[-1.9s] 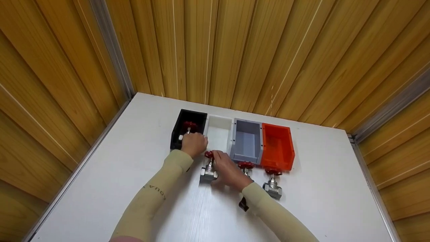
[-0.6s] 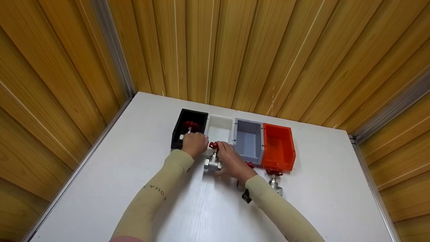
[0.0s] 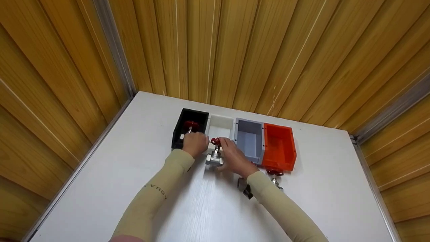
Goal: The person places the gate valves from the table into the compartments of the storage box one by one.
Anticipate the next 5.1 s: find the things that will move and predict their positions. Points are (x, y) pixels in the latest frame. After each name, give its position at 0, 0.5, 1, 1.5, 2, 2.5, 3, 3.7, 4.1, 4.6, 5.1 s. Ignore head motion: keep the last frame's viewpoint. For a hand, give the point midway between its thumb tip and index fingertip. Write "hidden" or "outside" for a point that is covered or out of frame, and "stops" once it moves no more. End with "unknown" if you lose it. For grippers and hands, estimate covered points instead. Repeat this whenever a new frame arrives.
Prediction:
steel gate valve with red handwheel: (216, 154) (216, 150) (217, 147) (218, 142) (219, 139) (219, 137) stops
right hand: (221, 155) (221, 153) (222, 149) (223, 145) (223, 142) (224, 140) (225, 138) (224, 138) (223, 137) (221, 137) (220, 138)

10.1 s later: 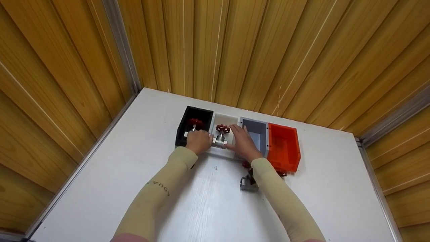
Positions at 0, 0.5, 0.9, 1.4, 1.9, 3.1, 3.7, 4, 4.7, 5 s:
left hand: (212, 141) (214, 139) (218, 139) (227, 138) (232, 141) (241, 148) stops
right hand: (230, 137) (234, 139) (238, 140) (243, 144) (246, 147) (253, 163) (253, 174) (255, 177) (256, 181) (255, 181)

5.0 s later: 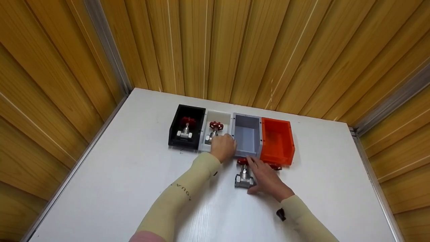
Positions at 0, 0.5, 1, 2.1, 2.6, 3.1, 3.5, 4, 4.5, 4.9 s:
steel gate valve with red handwheel: (245, 175) (245, 174) (244, 175) (246, 165) (247, 157) (247, 152) (247, 149) (247, 145) (247, 141) (246, 138)
right hand: (250, 176) (250, 176) (250, 176) (252, 167) (253, 159) (253, 154) (253, 151) (253, 147) (252, 143) (251, 140)

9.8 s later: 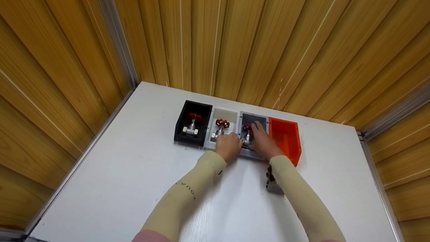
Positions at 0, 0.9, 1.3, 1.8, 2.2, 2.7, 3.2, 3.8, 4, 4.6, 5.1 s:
left hand: (242, 143) (243, 140) (246, 141) (253, 144) (257, 147) (263, 150) (270, 154) stops
right hand: (254, 137) (259, 139) (265, 141) (271, 145) (275, 149) (279, 155) (280, 165) (281, 176) (281, 179) (283, 182) (283, 182)

